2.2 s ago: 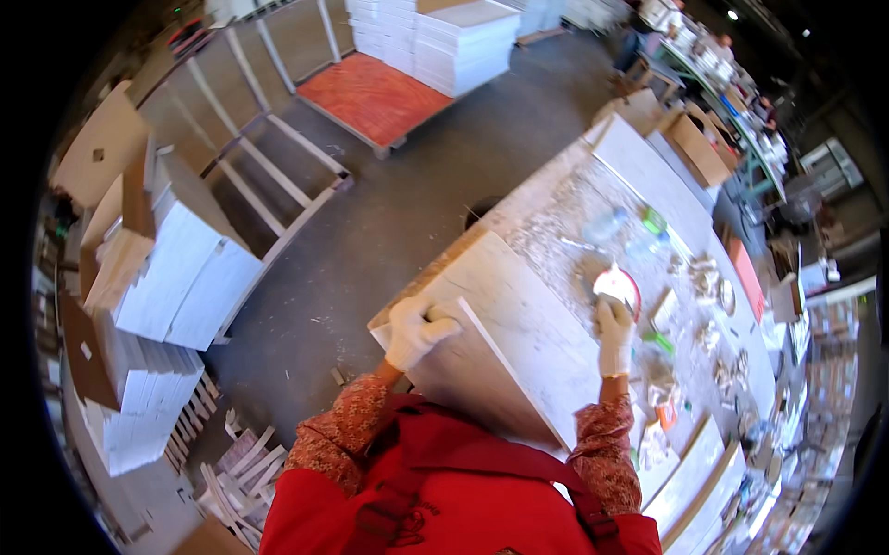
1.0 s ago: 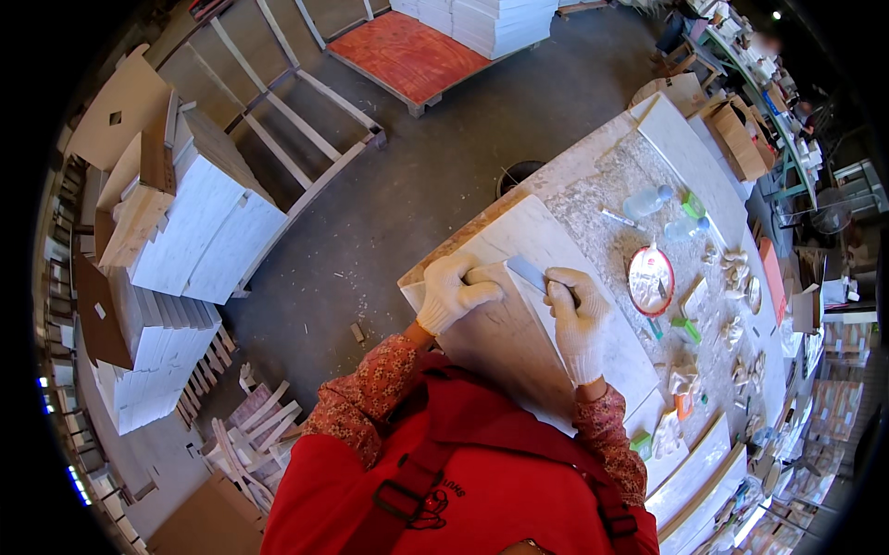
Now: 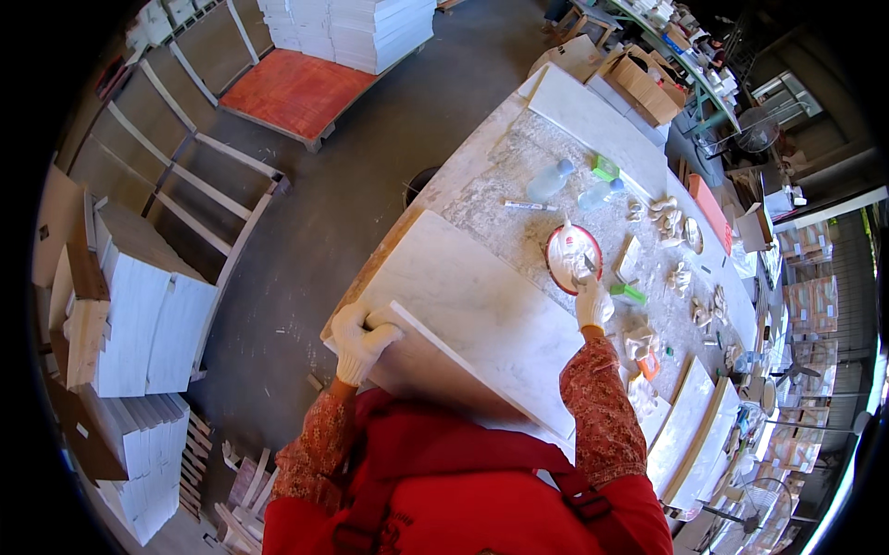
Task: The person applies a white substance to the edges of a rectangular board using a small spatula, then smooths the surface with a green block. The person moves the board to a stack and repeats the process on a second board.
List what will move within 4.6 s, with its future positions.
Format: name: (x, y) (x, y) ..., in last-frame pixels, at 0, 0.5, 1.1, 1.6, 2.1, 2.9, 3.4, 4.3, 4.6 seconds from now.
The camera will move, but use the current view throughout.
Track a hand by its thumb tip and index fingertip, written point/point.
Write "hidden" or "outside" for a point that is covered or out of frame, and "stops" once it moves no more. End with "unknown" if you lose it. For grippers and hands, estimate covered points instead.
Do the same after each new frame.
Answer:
small white glue bottle: (568, 241) (569, 248) (476, 282) (422, 325) (425, 324) (528, 242) (559, 249) stops
left hand: (396, 327)/(375, 329) (404, 324)/(384, 325) (405, 320)/(382, 322) (408, 320)/(387, 323) (411, 321)/(387, 323) (401, 324)/(380, 323) (383, 319)/(369, 323) (362, 328)/(347, 310) (356, 339)/(319, 320)
right hand: (582, 283)/(584, 283) (560, 237)/(564, 241) (489, 276)/(485, 257) (455, 303)/(450, 286) (455, 303)/(451, 285) (529, 243)/(527, 239) (549, 241)/(569, 230) (474, 385)/(486, 387) (501, 411)/(511, 412)

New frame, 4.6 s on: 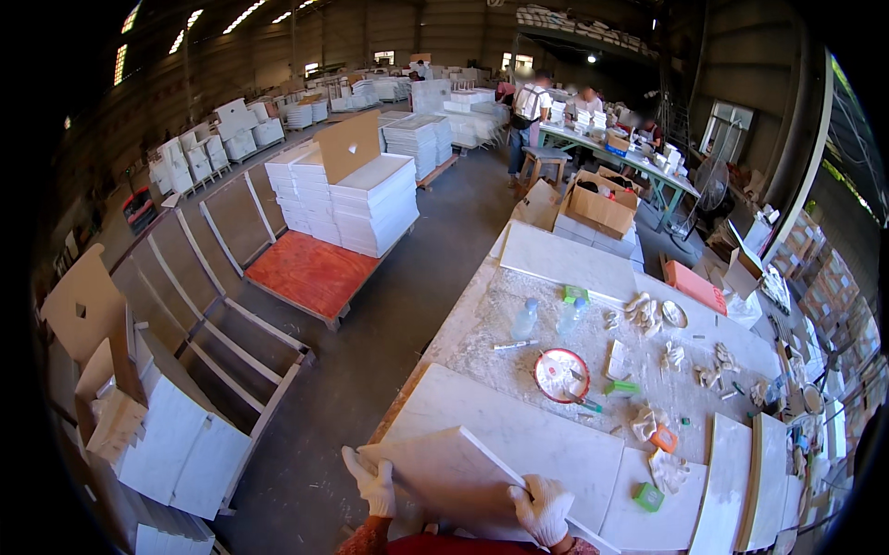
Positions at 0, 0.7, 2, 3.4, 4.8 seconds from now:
white rectangular marble board: (458, 483) (563, 468) (472, 470) (473, 476) (484, 487)
flat metal spatula blade: (575, 398) (575, 398) (575, 398) (545, 468) outside
left hand: (389, 462)/(355, 450) (455, 462)/(449, 466) (508, 470)/(517, 446) (543, 475)/(543, 480) (556, 505)/(558, 486)
right hand: (512, 490)/(522, 491) (639, 513)/(625, 512) (524, 548)/outside (550, 484)/(562, 469) outside

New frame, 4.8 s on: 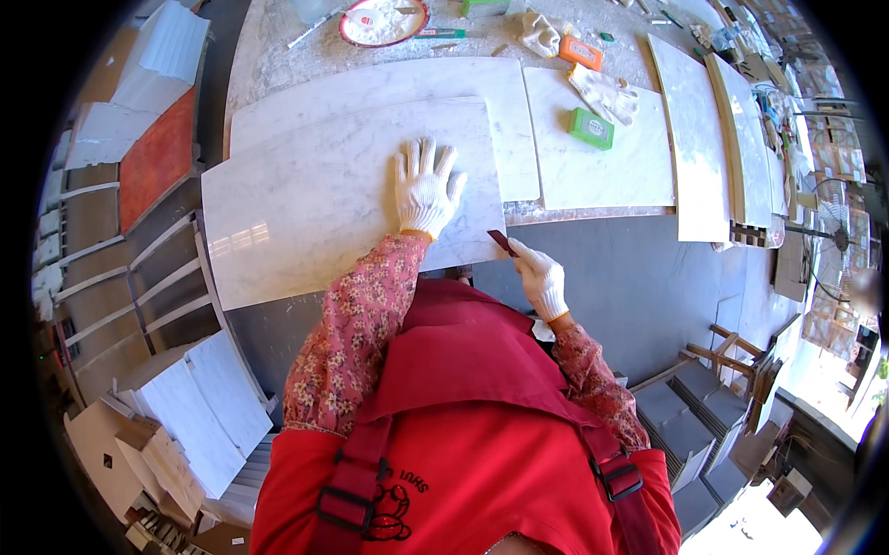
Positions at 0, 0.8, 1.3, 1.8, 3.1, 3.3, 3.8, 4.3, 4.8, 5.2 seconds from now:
flat metal spatula blade: (503, 243) (518, 250) (513, 251) (510, 248) (510, 253) (509, 248) (526, 246) (512, 256) (509, 250) (533, 239)
left hand: (461, 174)/(450, 148) (463, 174)/(453, 148) (463, 174)/(453, 148) (462, 175)/(453, 150) (464, 178)/(455, 151) (464, 179)/(455, 153) (463, 179)/(453, 153) (464, 178)/(455, 153) (463, 180)/(454, 153) (465, 214)/(457, 174)
right hand: (520, 260)/(514, 242) (520, 269)/(526, 250) (514, 273)/(521, 252) (512, 268)/(515, 254) (512, 273)/(515, 255) (508, 267)/(512, 250) (525, 269)/(527, 244) (512, 279)/(516, 255) (508, 272)/(511, 250) (533, 258)/(530, 250)

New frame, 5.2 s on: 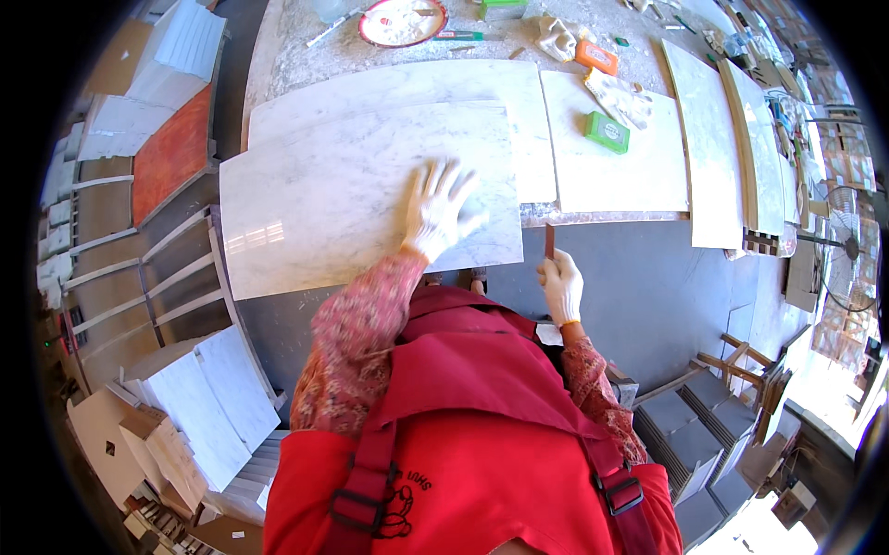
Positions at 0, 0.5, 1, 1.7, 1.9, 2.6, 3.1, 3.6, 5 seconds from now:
white rectangular marble board: (372, 198) (377, 198) (378, 196) (377, 189) (360, 181) (367, 104) (369, 101) (371, 103) (366, 115)
flat metal spatula blade: (549, 241) (538, 219) (532, 226) (532, 216) (577, 222) (518, 116) (520, 109) (581, 143) (587, 183)
left hand: (483, 215)/(475, 175) (397, 263)/(417, 229) (370, 260)/(402, 221) (359, 250)/(397, 217) (331, 235)/(374, 212) (338, 77)/(369, 71) (341, 71)/(370, 69) (347, 71)/(373, 70) (346, 80)/(375, 79)
right hand: (549, 260)/(546, 253) (541, 241)/(543, 226) (531, 247)/(524, 232) (537, 233)/(532, 213) (573, 252)/(566, 227) (575, 116)/(560, 104) (580, 117)/(565, 108) (626, 166)/(617, 160) (621, 203)/(615, 191)

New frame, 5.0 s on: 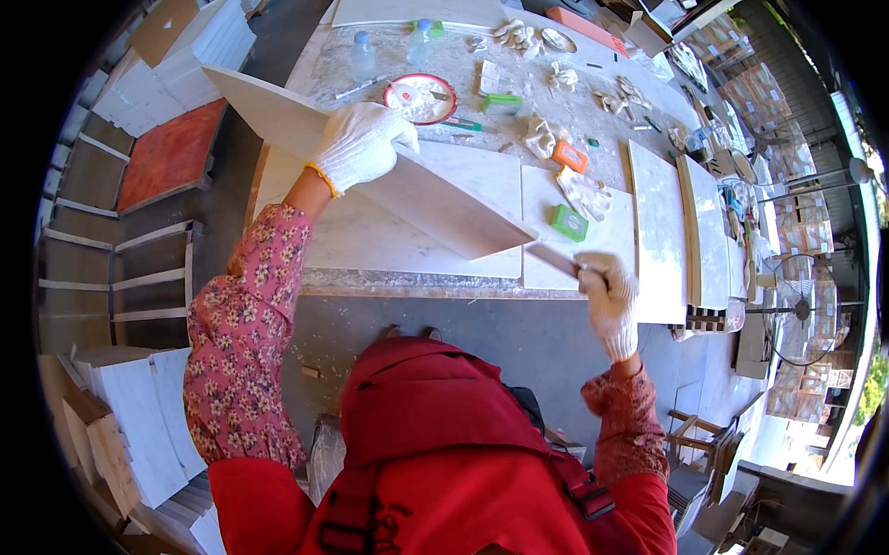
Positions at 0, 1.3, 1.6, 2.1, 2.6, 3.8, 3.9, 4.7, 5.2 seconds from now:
white rectangular marble board: (392, 178) (417, 180) (427, 187) (443, 194) (451, 191) (458, 193) (460, 193) (351, 201) (351, 243)
flat metal spatula blade: (553, 258) (507, 169) (524, 184) (502, 180) (515, 183) (550, 199) (564, 246) (573, 283) (490, 162)
left hand: (384, 144)/(406, 150) (432, 116)/(452, 110) (452, 97)/(466, 88) (455, 103)/(468, 94) (454, 100)/(467, 89) (451, 105)/(460, 92) (453, 100)/(461, 90) (391, 200)/(401, 201) (406, 320)/(416, 304)
right hand: (577, 275)/(574, 265) (560, 190)/(533, 179) (571, 209)/(555, 200) (556, 185)/(517, 178) (574, 199)/(539, 196) (594, 216)/(570, 212) (603, 235)/(578, 229) (588, 291)/(584, 276) (505, 168)/(500, 161)

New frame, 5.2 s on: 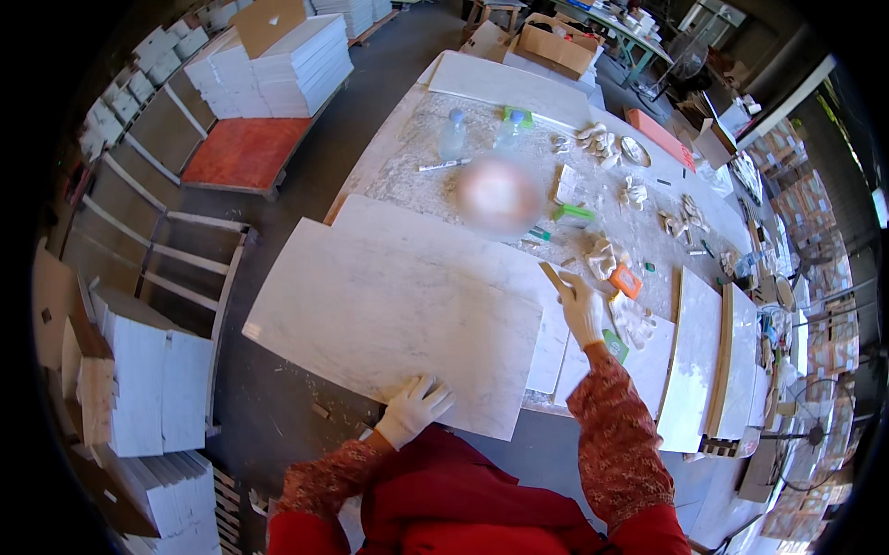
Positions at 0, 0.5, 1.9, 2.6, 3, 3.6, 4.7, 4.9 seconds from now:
white rectangular marble board: (403, 322) (394, 318) (465, 331) (423, 327) (419, 340) (402, 341) (397, 322) (395, 322)
flat metal spatula blade: (551, 276) (520, 223) (505, 210) stops
green sanding block: (614, 347) (614, 347) (518, 442) (529, 468) (490, 452) (482, 456) (514, 417) (493, 447)
left hand: (436, 408)/(450, 396) (414, 370)/(422, 343) (419, 302)/(428, 282) (448, 321)/(455, 300) (453, 330)/(459, 303) (455, 334)/(461, 309) (462, 341)/(467, 315) (461, 341)/(466, 316)
right hand: (564, 286)/(561, 278) (522, 226)/(533, 219) (532, 428)/(524, 411) (529, 459)/(529, 445) (487, 452)/(506, 437) (478, 453)/(502, 439) (507, 419)/(529, 405) (489, 443)/(512, 428)

